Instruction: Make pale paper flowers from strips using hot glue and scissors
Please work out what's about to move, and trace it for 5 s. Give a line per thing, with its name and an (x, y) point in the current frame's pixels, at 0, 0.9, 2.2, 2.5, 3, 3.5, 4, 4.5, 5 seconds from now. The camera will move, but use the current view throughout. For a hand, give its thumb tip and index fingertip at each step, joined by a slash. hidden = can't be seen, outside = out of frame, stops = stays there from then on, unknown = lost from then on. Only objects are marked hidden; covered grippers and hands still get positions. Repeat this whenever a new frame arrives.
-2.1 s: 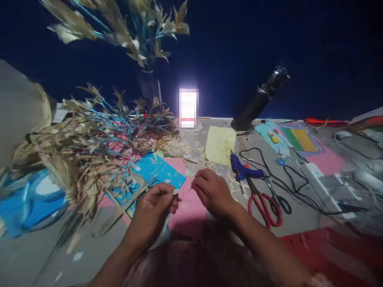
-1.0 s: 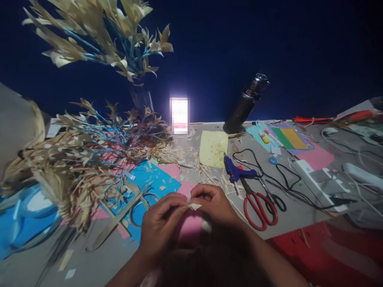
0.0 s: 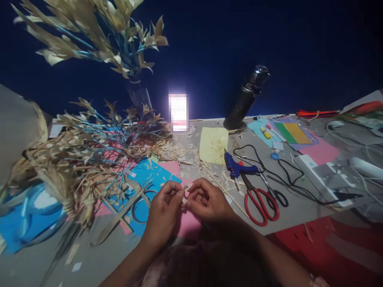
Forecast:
blue hot glue gun: (236, 168) (246, 158) (219, 177) (220, 178) (219, 177) (219, 177) (222, 178) stops
small pale flower petal piece: (184, 197) (186, 142) (191, 149) (190, 150) stops
left hand: (188, 188)/(183, 193) (192, 142)/(185, 145) (193, 139)/(190, 143) stops
right hand: (187, 205)/(187, 195) (254, 165)/(248, 153) (236, 198)/(221, 189) (234, 195)/(222, 191) (232, 198)/(220, 188) (236, 199)/(221, 187) (233, 197)/(221, 188) (237, 200)/(223, 192) (235, 199)/(224, 193)

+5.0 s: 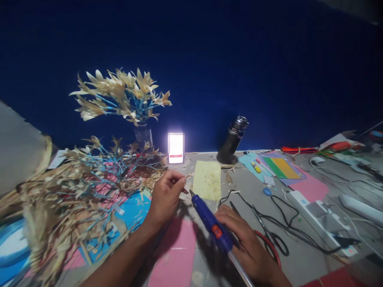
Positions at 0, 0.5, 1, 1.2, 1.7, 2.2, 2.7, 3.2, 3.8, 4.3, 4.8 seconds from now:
blue hot glue gun: (210, 221) (220, 205) hidden hidden hidden (227, 217) stops
small pale flower petal piece: (185, 190) (190, 192) (202, 189) (207, 198) (210, 204) (200, 228) (198, 227) (197, 229) (196, 226) (188, 223) (189, 217)
left hand: (187, 178)/(185, 182) (194, 182)/(189, 186) (202, 189)/(198, 193) (205, 196)/(204, 201) (203, 213)/(198, 216) (198, 233)/(192, 230) (196, 230)/(191, 223) (195, 230)/(192, 231) (193, 227)/(191, 231) (187, 216)/(185, 220) (188, 215)/(184, 222)
right hand: (223, 245)/(214, 238) (225, 216)/(224, 207) (209, 199)/(209, 203) (204, 207)/(211, 202) (210, 206)/(209, 202) (205, 220)/(207, 213) (201, 227)/(206, 223) (198, 228)/(203, 226) (198, 227)/(202, 227) (193, 224)/(192, 222) (189, 219)/(190, 219)

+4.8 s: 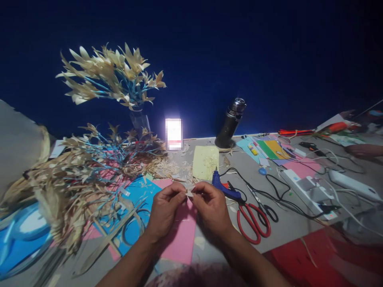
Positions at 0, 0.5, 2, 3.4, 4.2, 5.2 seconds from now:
small pale flower petal piece: (189, 193) (189, 192) (190, 193) (187, 201) (175, 200) hidden
left hand: (188, 192)/(185, 197) (186, 192)/(182, 197) (185, 193)/(187, 197) (187, 204)/(185, 206) (171, 200)/(173, 207) unknown
right hand: (189, 194)/(190, 195) (192, 195)/(192, 197) (196, 189)/(195, 193) (192, 197)/(186, 200) (193, 205)/(194, 212) (184, 143)/(186, 140)

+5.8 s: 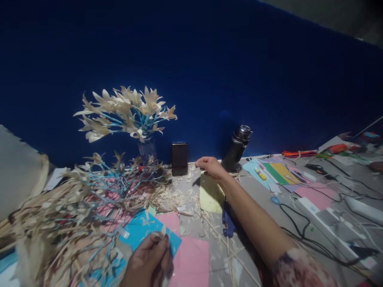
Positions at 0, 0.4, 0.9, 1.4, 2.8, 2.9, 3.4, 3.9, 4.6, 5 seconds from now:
small pale flower petal piece: (164, 231) (176, 235) (116, 257) (121, 248) hidden hidden (134, 234) (128, 236) (154, 237) (185, 253)
left hand: (169, 236)/(162, 244) (183, 243)/(179, 244) (126, 271)/(117, 276) (129, 261)/(123, 264) unknown
right hand: (194, 164)/(195, 167) (202, 232)/(203, 237) (176, 224)/(174, 223) (158, 224)/(160, 226) (183, 161)/(188, 163) (183, 161)/(188, 163) (186, 204)/(188, 209) (167, 220)/(166, 221) (181, 228)/(175, 236) (206, 263)/(196, 270)

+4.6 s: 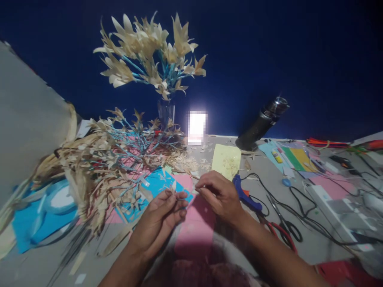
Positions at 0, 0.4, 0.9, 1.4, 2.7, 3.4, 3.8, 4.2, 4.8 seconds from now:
small pale flower petal piece: (174, 187) (203, 204) (206, 211) (206, 202) (205, 201) (201, 202) (205, 201) (205, 190) (211, 191)
left hand: (181, 195)/(174, 195) (213, 211)/(201, 211) (209, 212)/(200, 212) (214, 212)/(202, 207) (206, 213)/(198, 208) (206, 210)/(197, 209) (208, 206)/(198, 204) (215, 200)/(201, 198) (220, 198)/(207, 197)
right hand: (199, 185)/(194, 190) (220, 214)/(213, 217) (214, 216)/(213, 220) (213, 204)/(212, 207) (203, 211)/(208, 210) (210, 204)/(210, 208) (208, 203)/(208, 207) (235, 201)/(235, 207) (227, 200)/(219, 204)

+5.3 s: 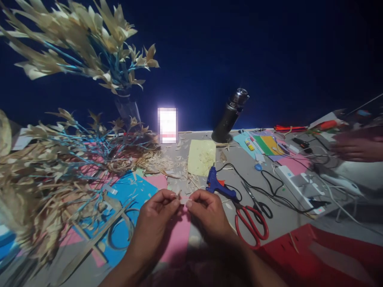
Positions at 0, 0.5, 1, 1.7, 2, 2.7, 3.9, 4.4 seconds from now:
blue hot glue gun: (217, 185) (213, 182) (238, 185) (207, 207) (207, 207) (208, 206) (205, 208) (208, 205)
small pale flower petal piece: (180, 197) (176, 179) (174, 177) (175, 181) stops
left hand: (183, 199)/(175, 200) (181, 179)/(172, 182) (177, 178)/(171, 181) (178, 184)/(174, 186) stops
right hand: (185, 204)/(188, 210) (222, 191)/(216, 181) (239, 199)/(231, 185) (216, 221)/(204, 217) (215, 219)/(205, 216) (212, 214)/(205, 215) (215, 218)/(207, 213) (215, 214)/(207, 211)

